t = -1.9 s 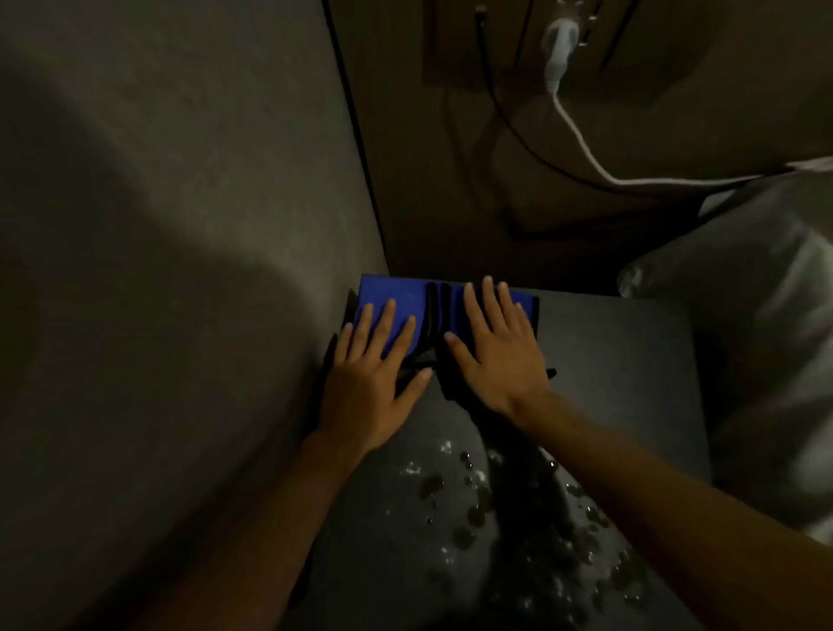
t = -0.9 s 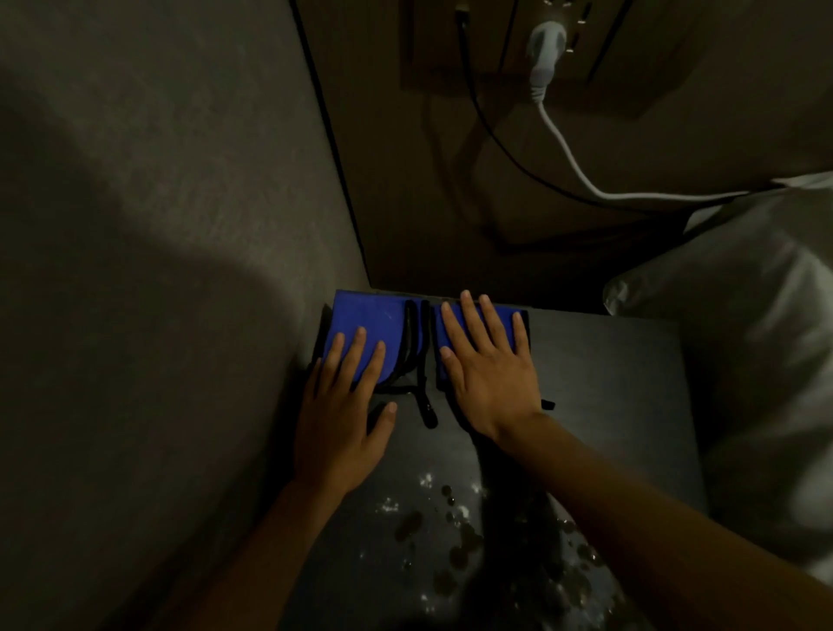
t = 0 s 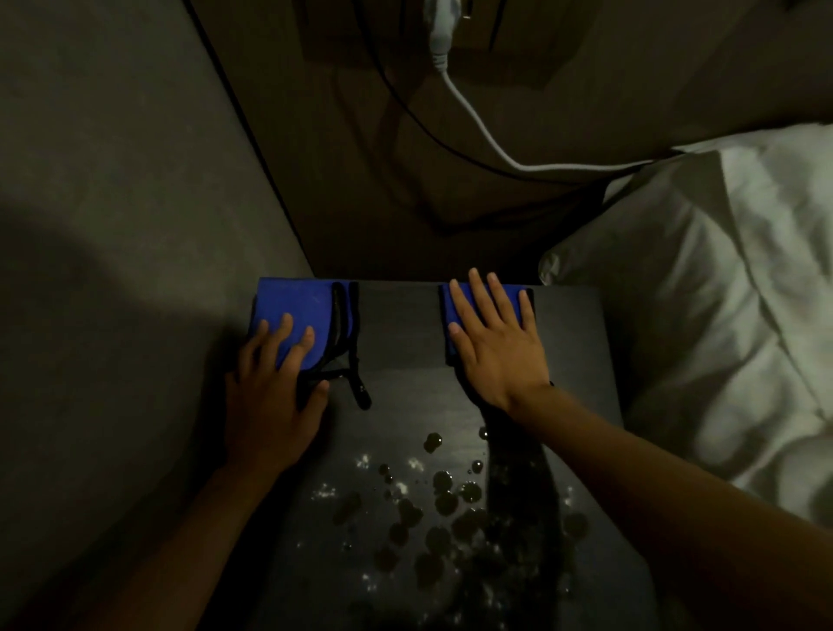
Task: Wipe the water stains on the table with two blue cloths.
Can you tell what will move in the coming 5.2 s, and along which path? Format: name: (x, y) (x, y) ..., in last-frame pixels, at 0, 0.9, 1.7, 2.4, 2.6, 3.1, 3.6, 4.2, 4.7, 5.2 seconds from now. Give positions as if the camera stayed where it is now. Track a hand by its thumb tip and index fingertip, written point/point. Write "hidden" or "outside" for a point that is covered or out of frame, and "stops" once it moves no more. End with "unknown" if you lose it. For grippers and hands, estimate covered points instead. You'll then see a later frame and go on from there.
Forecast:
blue cloth with black trim: (489, 325) (576, 341) (558, 374) (450, 390) (420, 395) (383, 421) (320, 434) (313, 435) (314, 435) (303, 470)
left hand: (326, 382)/(308, 330) (321, 376)/(306, 334) (310, 371)/(304, 331) (294, 369)/(304, 330) (287, 364)/(303, 327) (299, 346)/(309, 327) (300, 357)/(315, 331) (294, 358)/(310, 326) (303, 360)/(310, 325) (292, 375)/(310, 329)
right hand: (456, 324)/(460, 280) (545, 331)/(571, 298) (536, 353)/(569, 320) (422, 373)/(449, 326) (385, 385)/(407, 335) (349, 412)/(390, 364) (274, 445)/(308, 379) (274, 448)/(285, 393) (258, 465)/(264, 401) (261, 522)/(242, 477)

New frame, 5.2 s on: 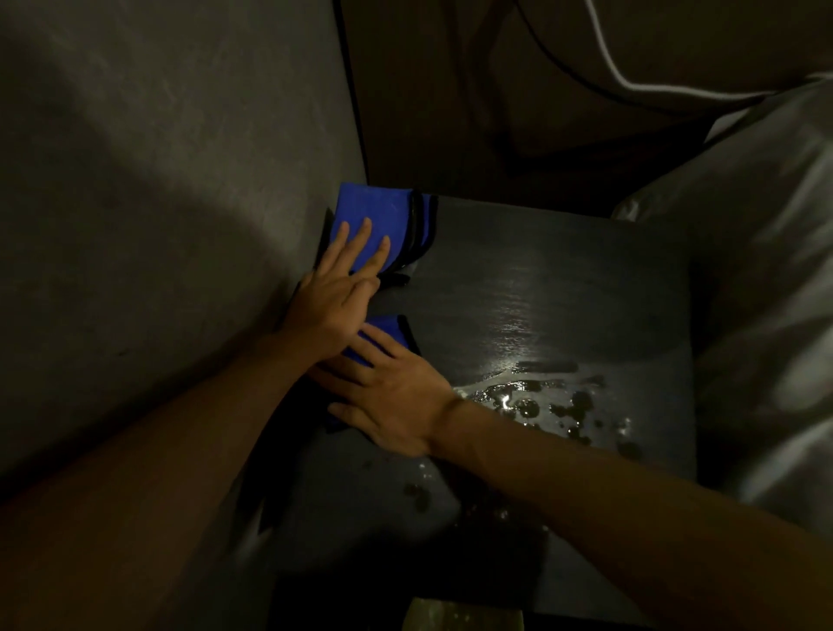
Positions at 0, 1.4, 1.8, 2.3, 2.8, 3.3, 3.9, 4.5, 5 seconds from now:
blue cloth with black trim: (371, 366) (586, 359) (612, 355) (656, 360) (646, 403) (632, 418) (522, 419) (492, 421) (384, 392)
left hand: (370, 275)/(389, 235) (383, 364)/(373, 292) (388, 363)/(373, 294) (392, 361)/(372, 296) (390, 361)/(372, 295) (383, 355)/(374, 293) (378, 353)/(372, 291) (374, 349)/(370, 289) (358, 340)/(364, 289)
right hand: (334, 402)/(315, 365) (565, 377)/(537, 334) (586, 368)/(566, 323) (623, 365)/(624, 318) (650, 398)/(653, 342) (609, 396)/(638, 356) (496, 404)/(535, 364) (452, 409)/(503, 376) (352, 401)/(371, 347)

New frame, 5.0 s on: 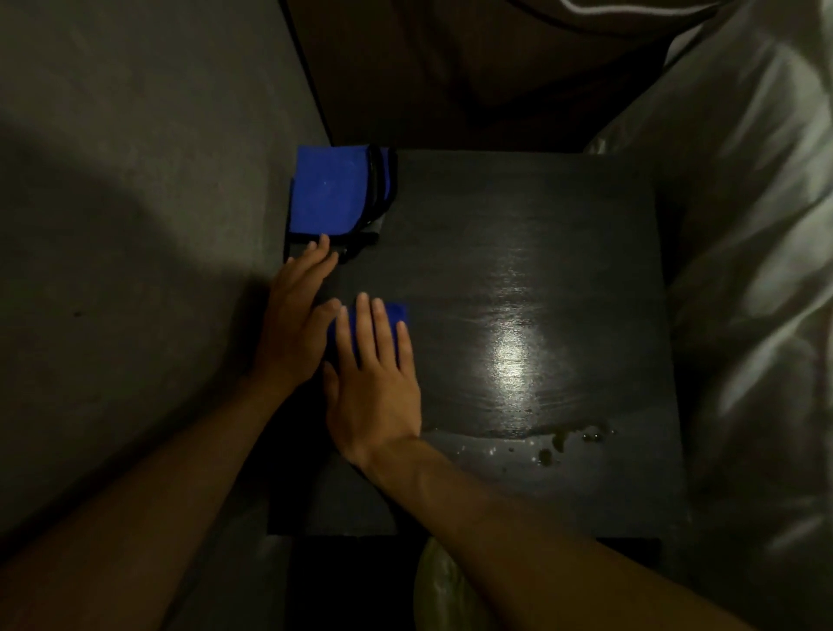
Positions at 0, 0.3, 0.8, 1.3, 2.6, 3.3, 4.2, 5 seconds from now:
blue cloth with black trim: (366, 349) (332, 351) (348, 390) (348, 393) (393, 431) (501, 425) (622, 413) (638, 445)
left hand: (332, 298)/(333, 250) (317, 289)/(333, 262) (333, 300)/(340, 258) (323, 294)/(338, 257) (359, 308)/(340, 261) (362, 308)/(337, 256) (356, 308)/(333, 257) (354, 308)/(331, 255)
right hand: (334, 360)/(348, 307) (300, 379)/(298, 326) (333, 404)/(327, 357) (291, 380)/(323, 319) (364, 464)/(342, 407) (482, 458)/(442, 421) (594, 421)/(575, 369) (601, 438)/(594, 388)

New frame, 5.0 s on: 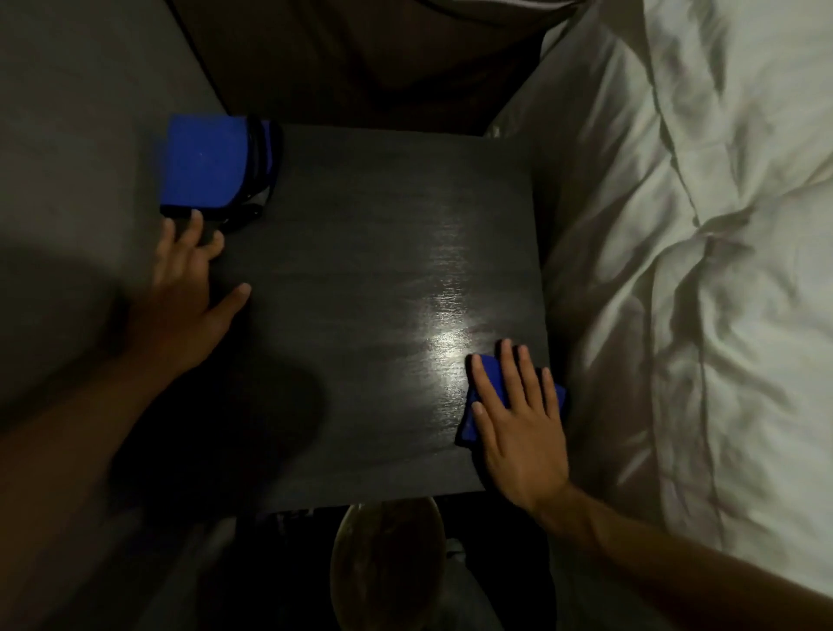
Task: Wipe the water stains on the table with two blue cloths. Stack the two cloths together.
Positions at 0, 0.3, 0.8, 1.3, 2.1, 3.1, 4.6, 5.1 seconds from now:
blue cloth with black trim: (216, 163) (216, 163) (216, 163) (216, 163) (216, 163) (216, 163) (222, 158) (197, 39)
blue cloth with black trim: (513, 403) (503, 415) (490, 417) (481, 429) (378, 444) (262, 436) (211, 334) (233, 217)
left hand: (242, 288)/(213, 233) (241, 288)/(212, 235) (243, 285)/(212, 230) (243, 284)/(212, 229) (246, 285)/(215, 233) (246, 285)/(219, 234) (211, 160)/(153, 141) (179, 35)/(167, 23)
right hand: (481, 399)/(478, 355) (485, 409)/(463, 363) (477, 413)/(485, 363) (464, 438)/(463, 387) (347, 446)/(371, 390) (208, 454)/(239, 388) (155, 351)/(169, 294) (178, 225)/(201, 179)

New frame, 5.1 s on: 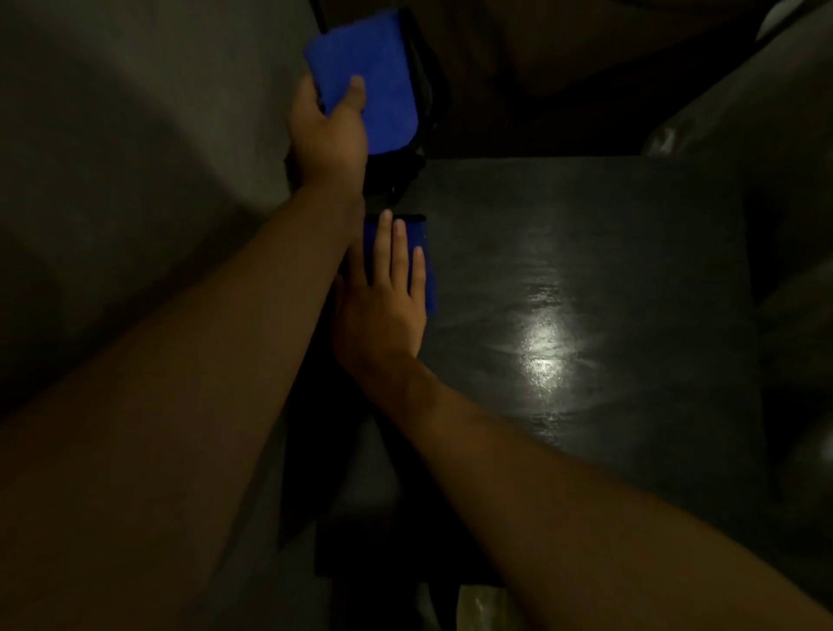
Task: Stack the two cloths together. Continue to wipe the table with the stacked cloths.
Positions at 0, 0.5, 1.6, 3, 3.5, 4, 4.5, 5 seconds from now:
blue cloth with black trim: (371, 86) (378, 54) (520, 224) (619, 196) (698, 214) (690, 242) (618, 271) (496, 308)
blue cloth with black trim: (389, 264) (406, 214) (395, 208) stops
left hand: (359, 87)/(345, 74) (363, 54)/(344, 47) (428, 212)/(408, 164) (426, 214)/(408, 165) (426, 214)/(407, 164) (384, 266)/(375, 227) (377, 273)/(377, 220) (396, 272)/(377, 225)
right hand: (341, 276)/(361, 227) (347, 225)/(380, 159) (542, 196)/(599, 149) (578, 210)/(578, 161) (652, 216)/(658, 169) (636, 246)/(649, 197) (563, 276)/(577, 223) (440, 313)/(459, 258)

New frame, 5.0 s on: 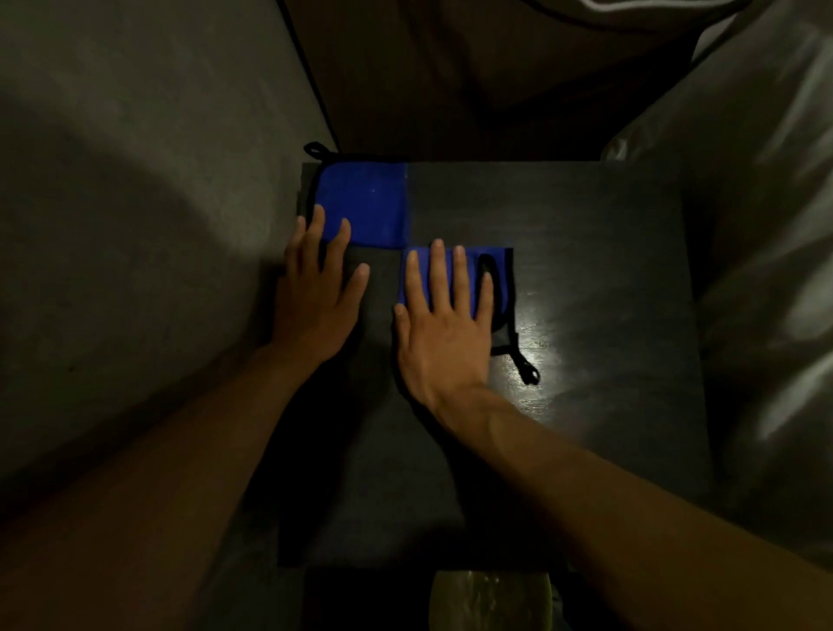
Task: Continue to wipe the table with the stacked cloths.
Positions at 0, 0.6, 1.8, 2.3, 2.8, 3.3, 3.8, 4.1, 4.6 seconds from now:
blue cloth with black trim: (457, 299) (360, 287) (515, 314) (617, 303) (663, 339) (654, 353) (541, 393) (536, 391) (479, 390)
left hand: (361, 265)/(344, 221) (355, 264)/(344, 223) (382, 284)/(343, 221) (382, 282)/(343, 219) (382, 281)/(342, 217) (367, 292)/(350, 234) stops
right hand: (404, 303)/(422, 251) (324, 351)/(311, 308) (510, 359)/(467, 331) (586, 335)/(562, 293) (614, 341)/(624, 293) (616, 350)/(624, 303) (508, 357)/(559, 333) (527, 364)/(568, 312) (451, 362)/(502, 328)

